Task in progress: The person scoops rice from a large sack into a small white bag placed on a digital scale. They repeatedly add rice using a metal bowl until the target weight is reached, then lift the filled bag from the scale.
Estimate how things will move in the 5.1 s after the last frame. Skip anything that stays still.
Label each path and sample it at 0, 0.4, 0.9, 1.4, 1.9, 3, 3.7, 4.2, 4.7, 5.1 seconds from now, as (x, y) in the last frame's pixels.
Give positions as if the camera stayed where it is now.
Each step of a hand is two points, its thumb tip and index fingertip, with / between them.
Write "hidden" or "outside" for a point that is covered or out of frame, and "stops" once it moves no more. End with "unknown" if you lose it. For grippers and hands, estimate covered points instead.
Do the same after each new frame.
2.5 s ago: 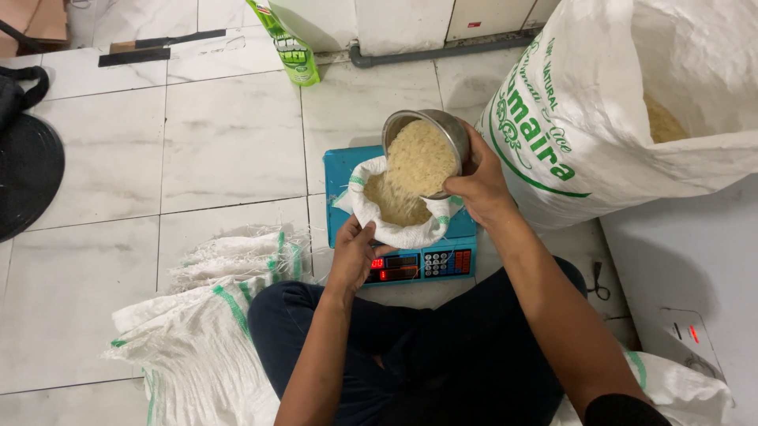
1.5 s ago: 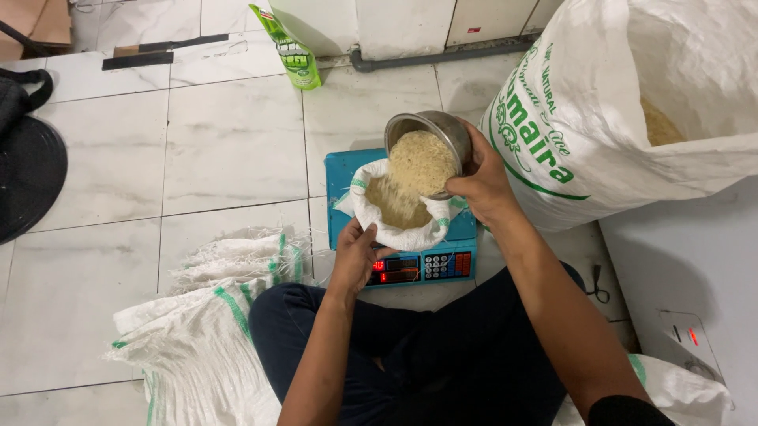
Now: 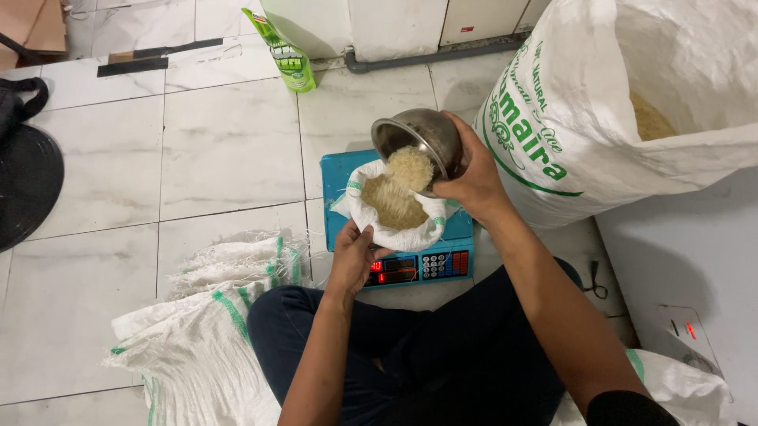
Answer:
metal bowl: (418, 150) (406, 156) (410, 145) (408, 132) (685, 4) (594, 79) outside (612, 86) (481, 171) (471, 154)
small white bag with green stripes: (396, 207) (393, 211) (397, 209) (403, 204) (417, 201) (417, 201) (417, 201) (406, 201) stops
left hand: (370, 225)/(374, 210) (370, 226)/(374, 211) (376, 229)/(376, 212) (390, 229)/(383, 214) (536, 233)/(569, 198) (549, 210)/(590, 165) (383, 241)/(360, 234) (378, 217)/(364, 215) (369, 207)/(370, 206) (367, 201)/(370, 204)
right hand: (431, 189)/(443, 113) (412, 202)/(432, 109) (438, 157)/(416, 150) (434, 141)/(435, 118) outside (613, 91)/(620, 91) outside (694, 117)/(630, 41) (486, 213)/(500, 165) (474, 196)/(493, 148)

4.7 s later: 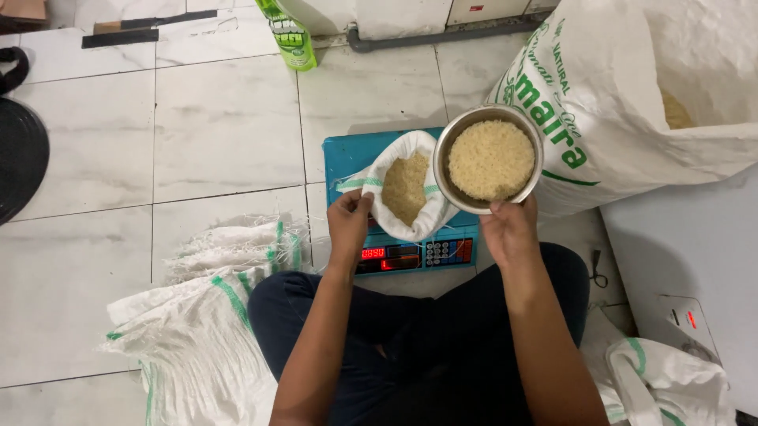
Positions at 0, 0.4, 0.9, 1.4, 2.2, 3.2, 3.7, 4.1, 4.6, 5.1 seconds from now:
metal bowl: (488, 159) (479, 141) (474, 141) (474, 138) (471, 132) (464, 137) (461, 139) (455, 141) stops
right hand: (492, 203)/(507, 153) (480, 185)/(502, 135) (473, 183)/(496, 138) (470, 183)/(501, 129) (466, 178)/(501, 123) (459, 184)/(497, 126) (454, 185)/(493, 123) (447, 190)/(488, 123) (448, 190)/(491, 122) (444, 188)/(485, 117)

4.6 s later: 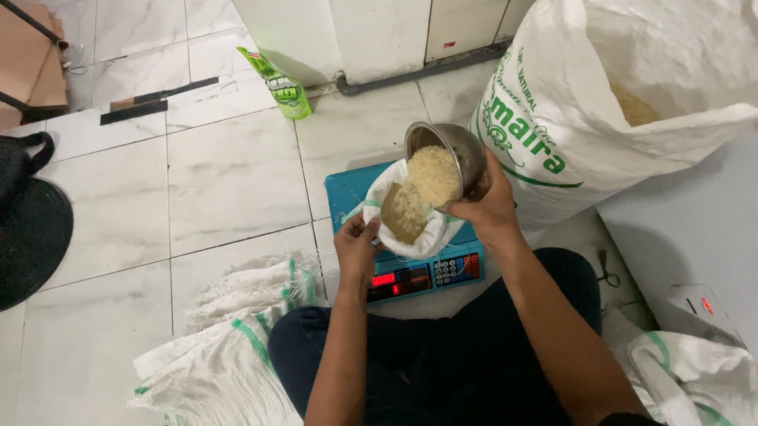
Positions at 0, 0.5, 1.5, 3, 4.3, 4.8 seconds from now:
metal bowl: (444, 166) (441, 167) (466, 169) (677, 37) (566, 78) (676, 6)
left hand: (379, 217)/(373, 213) (380, 217)/(373, 213) (383, 217)/(371, 213) (456, 184)/(435, 140) (526, 199)/(548, 183) (375, 227)/(373, 221)
right hand: (443, 208)/(474, 143) (439, 207)/(467, 139) (476, 211)/(498, 163) (728, 68)/(716, 61) (589, 78)/(579, 95) outside

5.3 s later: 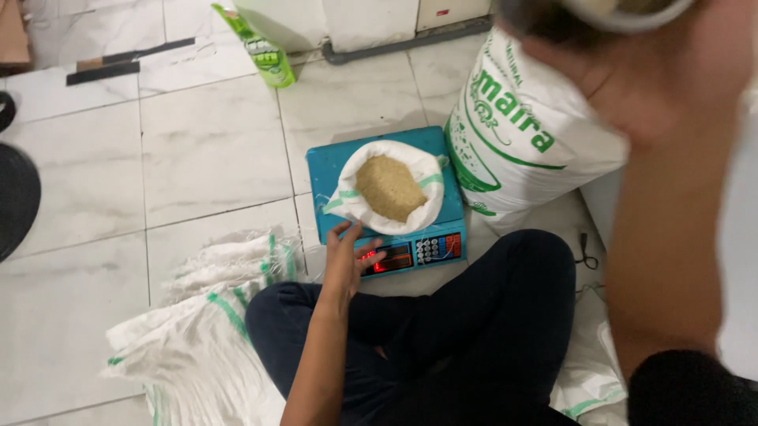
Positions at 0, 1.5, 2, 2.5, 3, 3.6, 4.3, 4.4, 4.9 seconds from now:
metal bowl: (598, 14) (437, 128) (431, 129) (426, 133) (427, 129) (412, 146) (597, 10) outside (577, 71)
left hand: (358, 221)/(346, 222) (384, 217)/(385, 215) (383, 216)/(385, 215) (383, 216)/(384, 214) (384, 214)/(386, 214) (382, 217)/(385, 217) (362, 209)/(361, 209) (360, 211)/(355, 206) (350, 208)/(341, 207)
right hand: outside (441, 166)/(472, 118) (435, 168)/(466, 109) (432, 174)/(462, 112) (431, 172)/(461, 108) (428, 191)/(442, 120) unknown

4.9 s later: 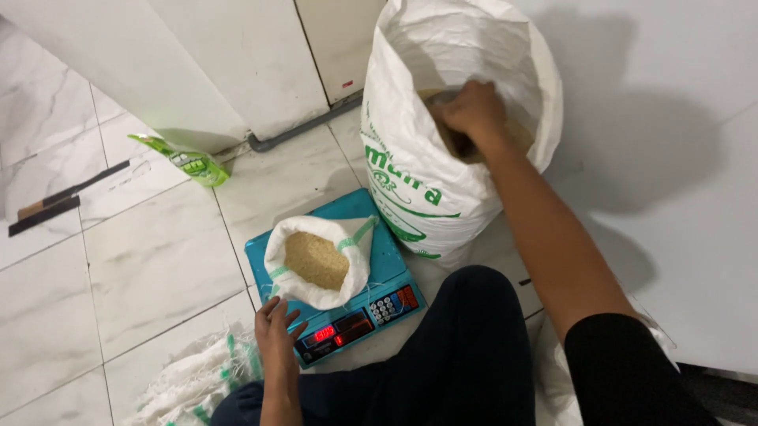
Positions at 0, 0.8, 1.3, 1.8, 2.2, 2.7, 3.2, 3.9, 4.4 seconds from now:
metal bowl: (452, 121) (456, 51) (369, 138) (326, 200) (326, 202) (322, 204) (323, 207) (317, 211) (309, 217)
left hand: (280, 299)/(277, 297) (296, 296)/(288, 296) (300, 295)/(296, 295) (304, 291)/(302, 289) (302, 295)/(300, 291) stops
right hand: (428, 99)/(464, 98) (495, 58)/(468, 59) (413, 147)/(354, 86) (347, 228)/(361, 188) (342, 233)/(358, 185) (338, 235)/(352, 185) (340, 237)/(353, 182) (338, 240)/(347, 184) (331, 249)/(340, 189)

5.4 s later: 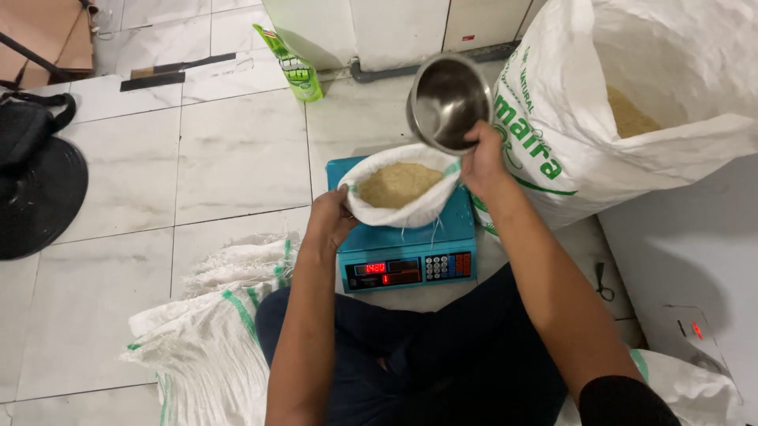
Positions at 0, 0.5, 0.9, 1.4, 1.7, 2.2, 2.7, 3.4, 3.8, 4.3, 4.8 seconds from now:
metal bowl: (450, 104) (474, 120) outside (565, 88) (552, 110) (590, 76) (727, 31) (436, 154) stops
small white bag with green stripes: (400, 187) (404, 199) (403, 200) (403, 200) (403, 200) (403, 200) (403, 200) (389, 208) (385, 199) stops
large white rice sack with green print: (604, 112) (604, 112) (604, 112) (590, 118) (594, 111) (589, 129) stops
left hand: (346, 186)/(351, 189) (376, 182)/(363, 188) (514, 181)/(590, 121) (562, 192)/(547, 187) (572, 200)/(573, 179) (462, 228)/(470, 204) (341, 247)/(341, 247) (385, 234)/(382, 238) (374, 226)/(375, 226) stops
right hand: (463, 140)/(449, 128) (514, 159)/(502, 150) (663, 38)/(637, 1) (590, 94)/(583, 47) (568, 94)/(561, 89) (609, 92)/(594, 94) outside (462, 178)/(458, 144) (441, 189)/(463, 150) (439, 189)/(470, 141) (439, 188)/(471, 138)

